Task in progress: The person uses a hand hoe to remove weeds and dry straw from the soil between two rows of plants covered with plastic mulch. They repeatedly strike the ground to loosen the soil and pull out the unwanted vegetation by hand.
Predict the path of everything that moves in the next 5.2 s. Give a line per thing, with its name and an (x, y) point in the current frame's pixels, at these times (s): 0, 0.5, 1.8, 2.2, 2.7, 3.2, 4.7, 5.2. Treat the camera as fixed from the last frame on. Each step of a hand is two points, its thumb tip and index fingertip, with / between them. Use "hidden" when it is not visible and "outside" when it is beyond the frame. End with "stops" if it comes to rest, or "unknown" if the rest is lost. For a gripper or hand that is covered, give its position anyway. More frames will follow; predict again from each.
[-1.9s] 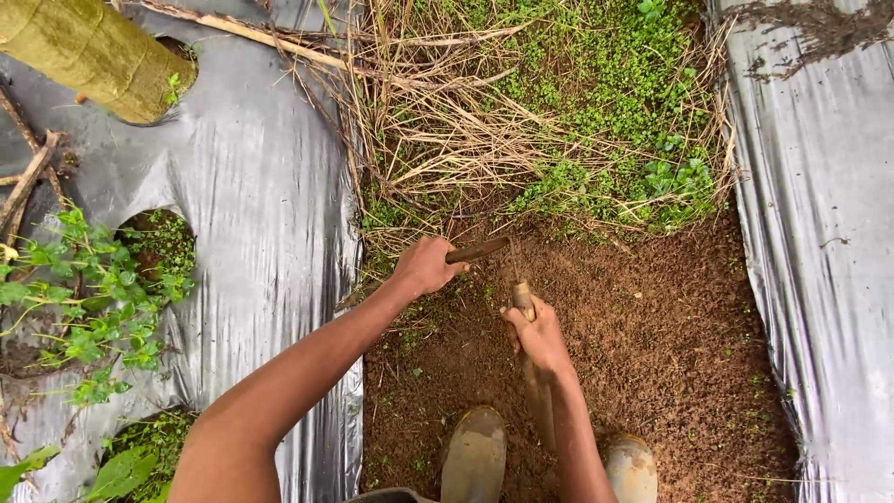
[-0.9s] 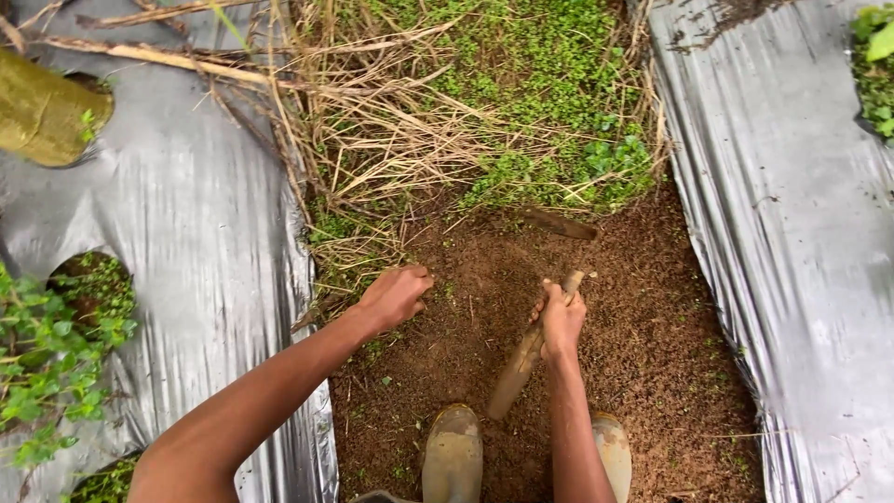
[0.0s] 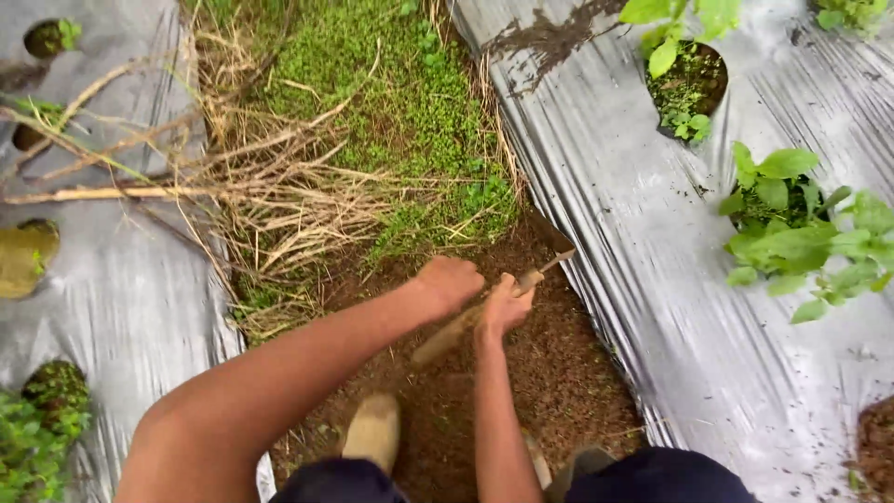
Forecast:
hand hoe with wooden handle: (503, 299) (514, 315) (483, 278) (501, 273) (498, 265) (495, 264) (462, 293) (455, 292)
left hand: (451, 298)/(451, 301) (469, 289)/(469, 291) (463, 236)/(482, 215) (479, 251)/(506, 231) (488, 236)/(503, 232) (481, 222)/(495, 207) (460, 245)/(474, 236) (459, 234)/(467, 230)
right hand: (504, 274)/(522, 275) (515, 297)/(517, 299) (485, 258)/(481, 266) (499, 260)/(496, 263) (492, 246)/(491, 251) (492, 253)/(487, 257) (471, 273)/(467, 276) (464, 271)/(459, 276)

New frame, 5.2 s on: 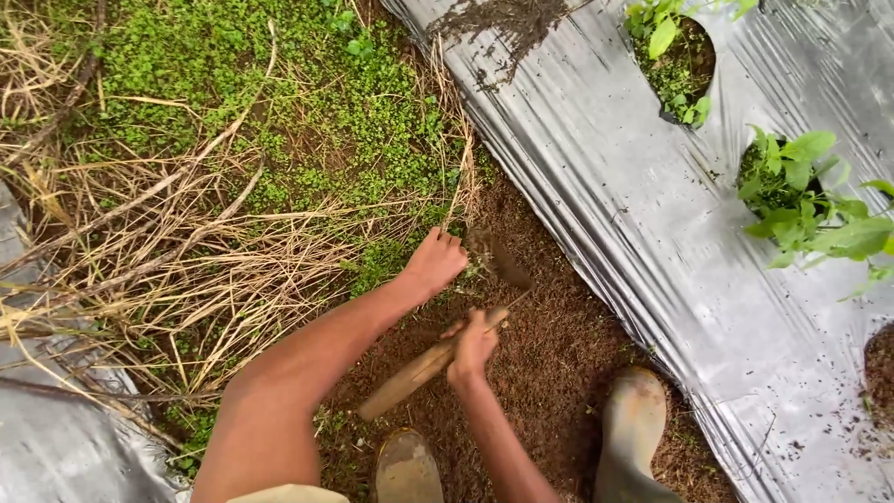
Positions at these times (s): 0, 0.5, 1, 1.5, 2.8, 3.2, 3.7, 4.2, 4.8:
hand hoe with wooden handle: (469, 337) (506, 330) (507, 310) (502, 315) (511, 308) (495, 318) (452, 346) (431, 371) (485, 340)
left hand: (443, 262)/(450, 255) (473, 287)/(499, 255) (451, 271)/(465, 264) (466, 286)/(476, 249) (446, 297)/(469, 274) (445, 275)/(458, 268) (414, 273)/(436, 267) (458, 303)/(469, 272) (418, 291)/(427, 281)
right hand: (472, 309)/(468, 317) (506, 308)/(507, 311) (496, 295)/(497, 296) (493, 299)/(493, 302) (508, 285)/(507, 286) (488, 297)/(489, 302) (445, 327)/(448, 335) (424, 351)/(425, 357) (487, 316)/(487, 319)

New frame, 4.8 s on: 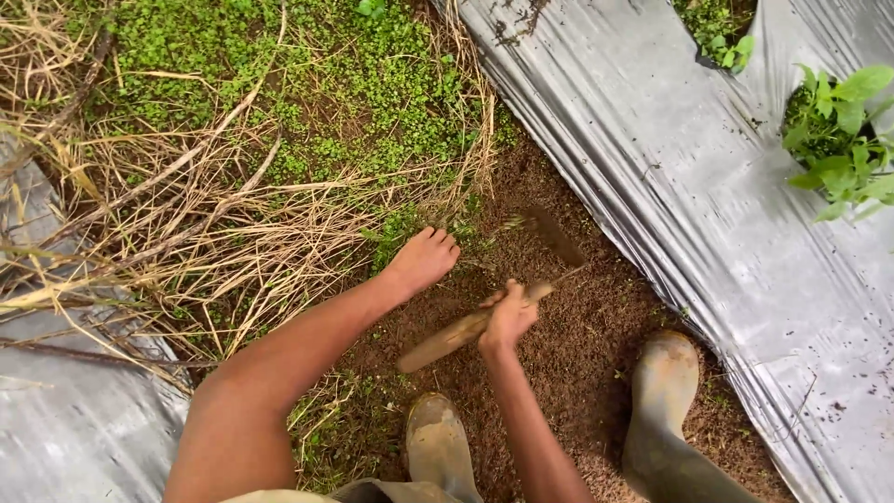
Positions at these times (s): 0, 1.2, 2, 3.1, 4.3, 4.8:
hand hoe with wooden handle: (508, 307) (430, 343) (470, 329) (501, 301) (472, 291) (446, 312)
clump of small green weeds: (413, 228) (400, 232) (396, 234) (400, 247) (392, 231) (392, 223)
left hand: (439, 260)/(448, 250) (438, 279)/(436, 245) (404, 260)/(414, 242) (411, 311)/(424, 285) (410, 283)/(421, 261) (419, 258)/(438, 230)
right hand: (510, 283)/(510, 286) (428, 317)/(428, 326) (468, 305)/(467, 309) (495, 277)/(498, 286) (470, 269)/(465, 275) (447, 291)/(437, 303)

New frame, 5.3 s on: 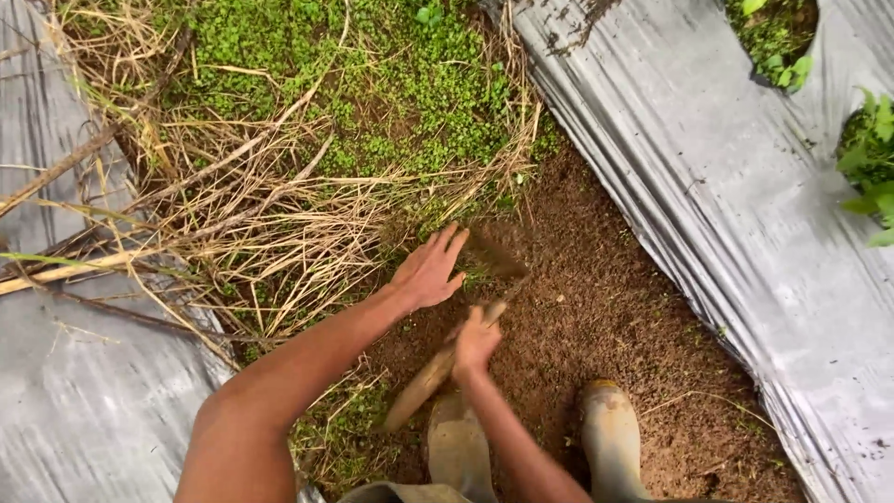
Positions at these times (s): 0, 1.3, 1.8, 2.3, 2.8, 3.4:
hand hoe with wooden handle: (474, 333) (467, 330) (464, 348) (444, 354) (452, 341) (457, 345)
clump of small green weeds: (427, 229) (419, 239) (432, 232) (414, 242) stops
left hand: (460, 274)/(467, 232) (416, 273)/(421, 267) (437, 290)/(451, 251) (424, 311)/(422, 291) (418, 301)/(421, 284) (414, 329)/(417, 328)
right hand: (473, 313)/(469, 321) (463, 305)/(463, 314) (468, 317)/(460, 334) (442, 327)/(440, 333) (448, 311)/(449, 318) (453, 318)/(450, 320)

